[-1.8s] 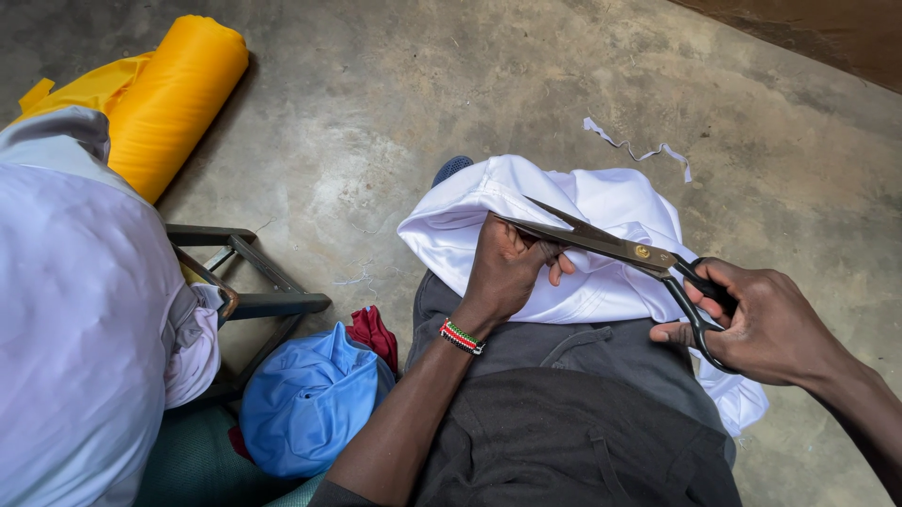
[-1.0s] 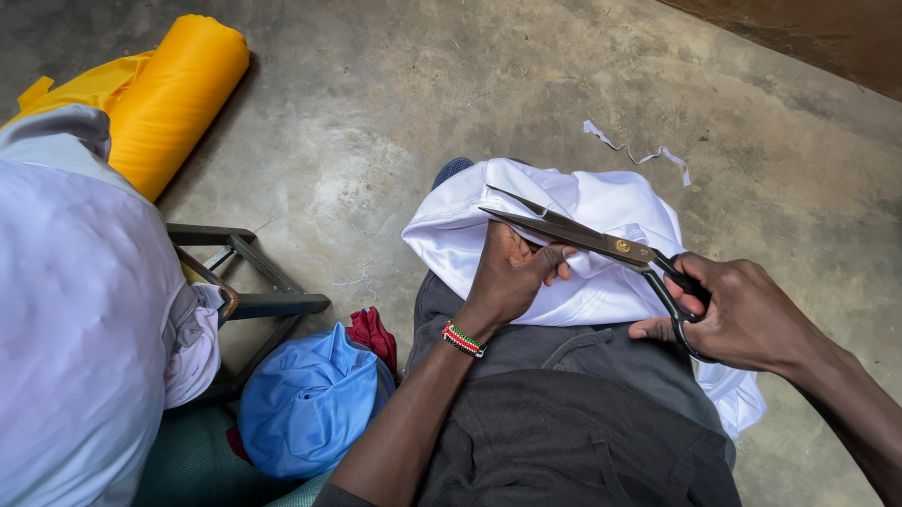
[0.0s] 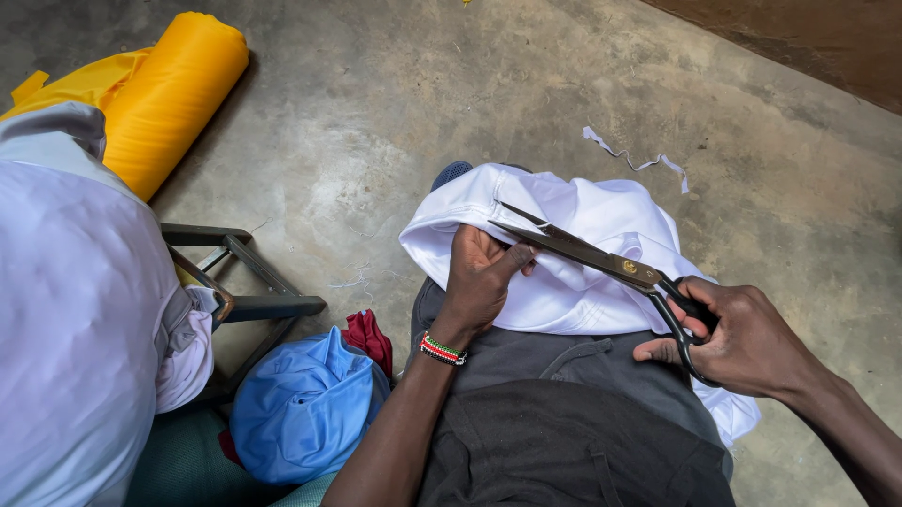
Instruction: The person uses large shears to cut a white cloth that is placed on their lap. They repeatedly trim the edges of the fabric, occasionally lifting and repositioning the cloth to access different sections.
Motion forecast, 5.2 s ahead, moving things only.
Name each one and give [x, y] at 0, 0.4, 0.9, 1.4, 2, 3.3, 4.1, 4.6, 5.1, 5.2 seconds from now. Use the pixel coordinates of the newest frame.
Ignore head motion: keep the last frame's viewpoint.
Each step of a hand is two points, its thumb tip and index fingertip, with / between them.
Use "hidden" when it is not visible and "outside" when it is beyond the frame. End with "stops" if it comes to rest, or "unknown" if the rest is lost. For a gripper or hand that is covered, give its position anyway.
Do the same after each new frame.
large black-handled shears: [627, 269] [639, 270] [634, 268] [628, 269] [638, 270] [609, 256] [606, 257] [591, 253] [598, 252] [600, 249]
left hand: [537, 246]/[518, 229] [533, 246]/[524, 229] [527, 247]/[517, 236] [520, 247]/[504, 238] [523, 241]/[505, 225] [537, 251]/[530, 242] [540, 250]/[546, 245] [539, 257]/[549, 252] [522, 238]/[531, 253] [528, 236]/[533, 231]
right hand: [638, 358]/[707, 334] [655, 360]/[721, 332] [648, 354]/[707, 322] [638, 351]/[695, 322] [649, 344]/[714, 320] [622, 342]/[687, 310] [623, 347]/[694, 308] [609, 349]/[675, 300] [613, 346]/[673, 301] [615, 343]/[669, 296]

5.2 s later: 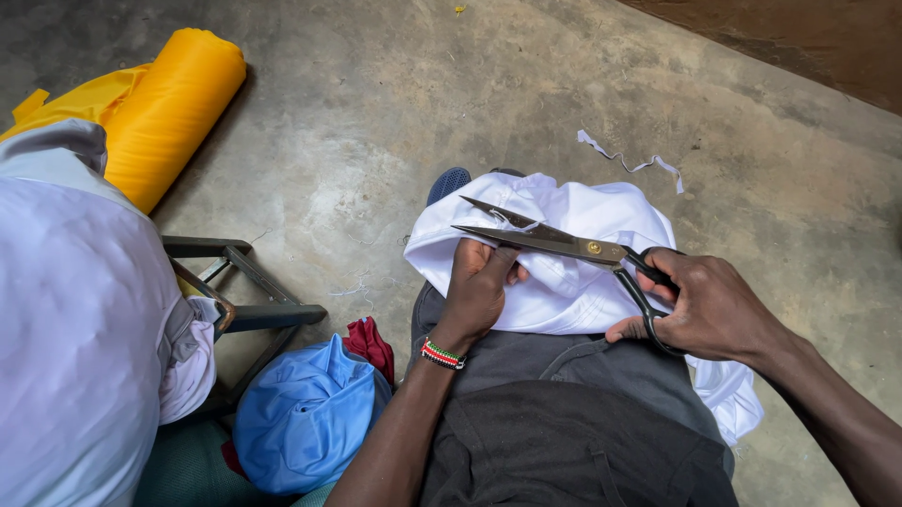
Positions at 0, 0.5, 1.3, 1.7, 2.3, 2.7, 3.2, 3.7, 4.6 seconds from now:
large black-handled shears: [592, 251] [604, 250] [594, 254] [603, 206] [812, 133] outside outside [698, 253] [670, 274]
white hemmed cloth: [561, 262] [562, 263] [564, 263] [566, 251] [605, 249] [689, 220] [612, 158] [544, 243] [580, 236]
left hand: [520, 240]/[526, 235] [515, 243]/[515, 244] [527, 249]/[530, 255] [557, 247]/[539, 270] [460, 231]/[459, 216] [486, 135]/[491, 117] outside [343, 217]/[350, 199] [661, 291]/[632, 275]
right hand: [610, 343]/[661, 295] [621, 340]/[678, 297] [611, 350]/[669, 300] [590, 302]/[611, 275] [754, 228]/[773, 216] [901, 259]/outside [829, 330]/[858, 311] [675, 323]/[688, 325] [661, 342]/[681, 342]

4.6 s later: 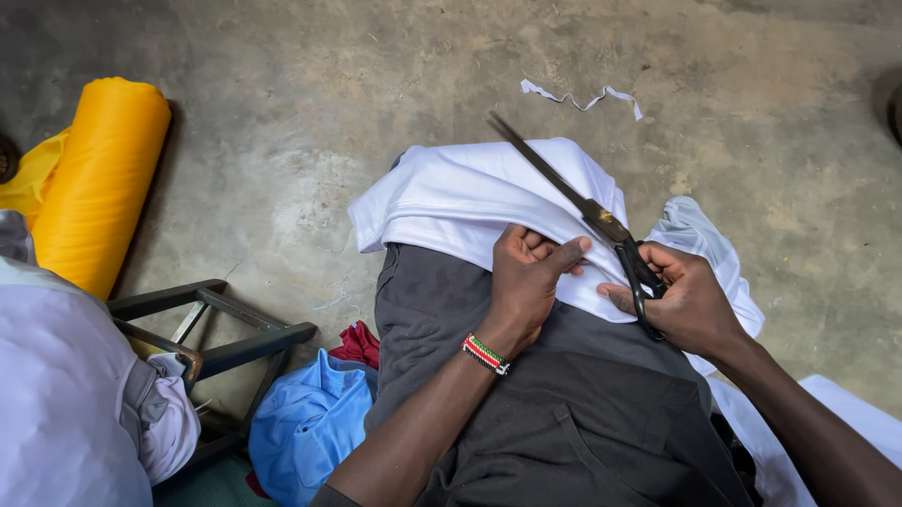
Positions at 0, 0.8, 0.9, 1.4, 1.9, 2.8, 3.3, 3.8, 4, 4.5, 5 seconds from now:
large black-handled shears: [599, 218] [655, 261] [657, 261] [646, 264] [635, 260] [616, 253] [617, 255] [600, 242] [600, 242] [614, 247] [599, 243]
white hemmed cloth: [500, 201] [503, 198] [504, 198] [506, 198] [508, 197] [514, 197] [514, 196] [513, 198] [513, 199] [523, 204] [522, 204]
left hand: [589, 239]/[562, 228] [575, 247]/[545, 222] [574, 246]/[543, 217] [578, 253]/[545, 230] [575, 254]/[544, 229] [549, 239]/[523, 219] [555, 238]/[531, 215] [553, 239]/[517, 207] [553, 238]/[518, 207] [524, 212]/[514, 200] [535, 232]/[511, 209]
right hand: [603, 289]/[623, 284] [678, 350]/[735, 322] [682, 353]/[741, 323] [671, 356]/[736, 322] [656, 355]/[723, 314] [631, 345]/[693, 311] [633, 334]/[691, 318] [616, 328]/[682, 299] [618, 326]/[685, 296] [629, 330]/[689, 311] [615, 333]/[673, 304]

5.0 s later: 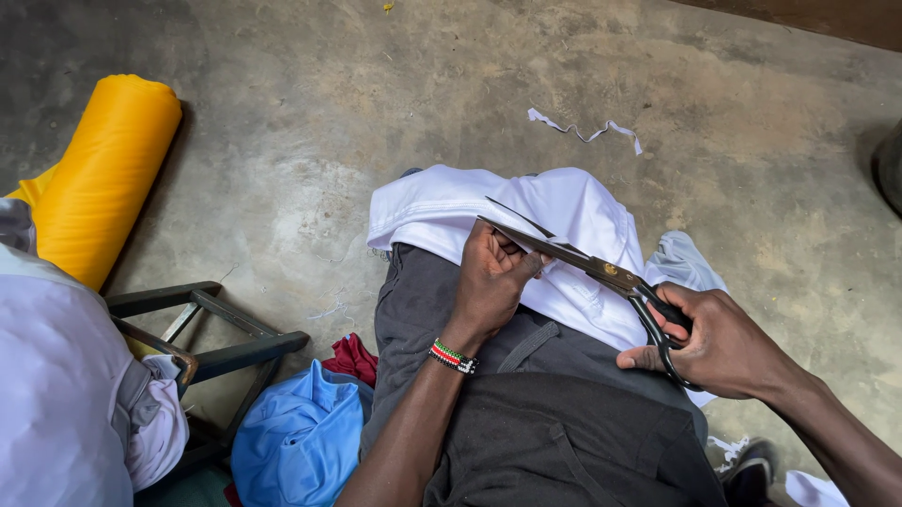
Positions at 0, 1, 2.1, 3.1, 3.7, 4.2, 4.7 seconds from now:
large black-handled shears: [607, 272] [601, 260] [595, 264] [588, 255] [609, 271] [627, 274] [595, 258]
left hand: [547, 257]/[524, 234] [557, 261]/[521, 224] [541, 254]/[516, 222] [547, 257]/[510, 205] [549, 245]/[522, 217] [548, 236]/[514, 203] [550, 246]/[520, 195]
right hand: [620, 361]/[678, 336] [619, 346]/[683, 318] [605, 353]/[672, 324] [604, 335]/[668, 314] [616, 359]/[686, 338] [641, 365]/[718, 336] [600, 347]/[659, 325]

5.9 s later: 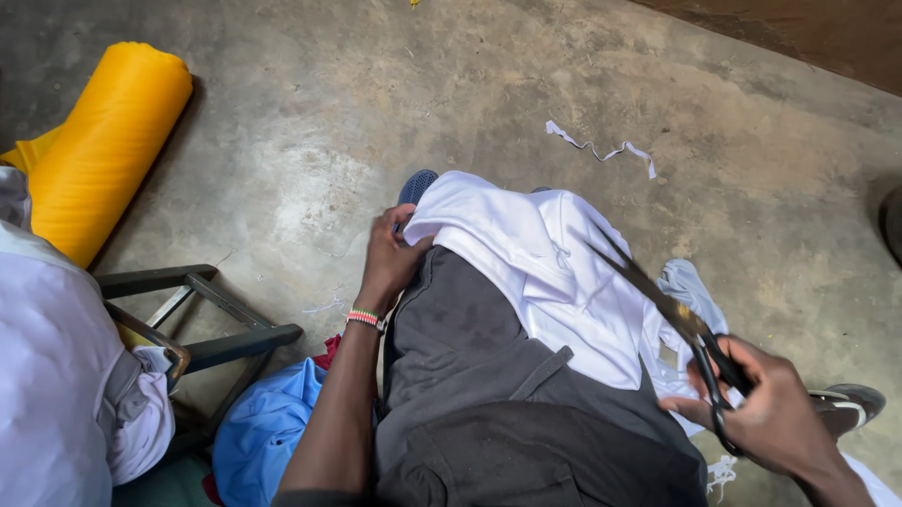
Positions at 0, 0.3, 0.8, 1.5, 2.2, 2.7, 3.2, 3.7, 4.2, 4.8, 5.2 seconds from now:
large black-handled shears: [678, 314] [586, 246] [820, 246] [729, 335] [496, 272] [534, 239] [542, 246] [682, 341] [661, 350] [617, 333] [604, 325]
white hemmed cloth: [536, 261] [537, 265] [560, 266] [538, 306] [533, 291] [540, 299] [542, 304] [537, 319] [535, 322] [537, 317] [535, 309]
left hand: [434, 237]/[418, 209] [424, 222]/[419, 215] [302, 220]/[314, 202] [325, 290]/[341, 281] [324, 287]/[330, 279] [542, 321]/[538, 331] [539, 309]/[506, 270] [541, 330]/[506, 282] [542, 331]/[497, 288] [546, 338]/[500, 298] [544, 337]/[501, 295]
right hand: [662, 401]/[701, 391] [584, 325]/[625, 308] [778, 329]/[797, 326] [697, 417]/[766, 425] [523, 342]/[539, 328] [532, 333]/[549, 322] [535, 341]/[553, 326] [701, 432]/[759, 415] [681, 439]/[756, 418] [637, 427]/[705, 402] [623, 427]/[690, 388]

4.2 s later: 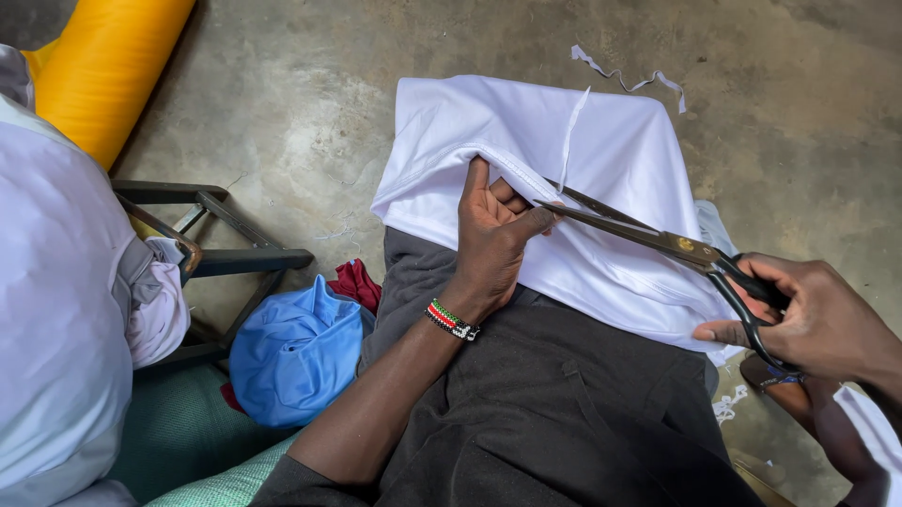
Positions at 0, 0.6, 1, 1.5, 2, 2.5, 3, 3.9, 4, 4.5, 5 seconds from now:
large black-handled shears: [682, 248] [638, 228] [624, 219] [626, 215] [615, 211] [619, 211] [599, 202] [604, 210] [596, 209] [605, 205] [606, 215]
white hemmed cloth: [552, 204] [555, 197] [554, 190] [554, 183] [546, 177] [538, 175] [534, 180] [531, 179] [529, 179] [523, 179] [539, 183]
left hand: [560, 212]/[515, 168] [564, 219]/[517, 180] [562, 219]/[518, 177] [564, 212]/[522, 170] [544, 193]/[517, 169] [540, 198]/[513, 173] [541, 205]/[507, 165] [517, 190]/[487, 170] [517, 192]/[487, 169] [503, 180]/[494, 167] [524, 197]/[498, 170]
right hand: [695, 335]/[777, 312] [650, 321]/[726, 293] [636, 320]/[711, 279] [638, 299]/[713, 272] [622, 314]/[701, 267] [632, 303]/[709, 273] [614, 299]/[691, 263] [615, 309]/[693, 270] [606, 304]/[685, 263] [615, 289]/[692, 266] [615, 306]/[693, 273]

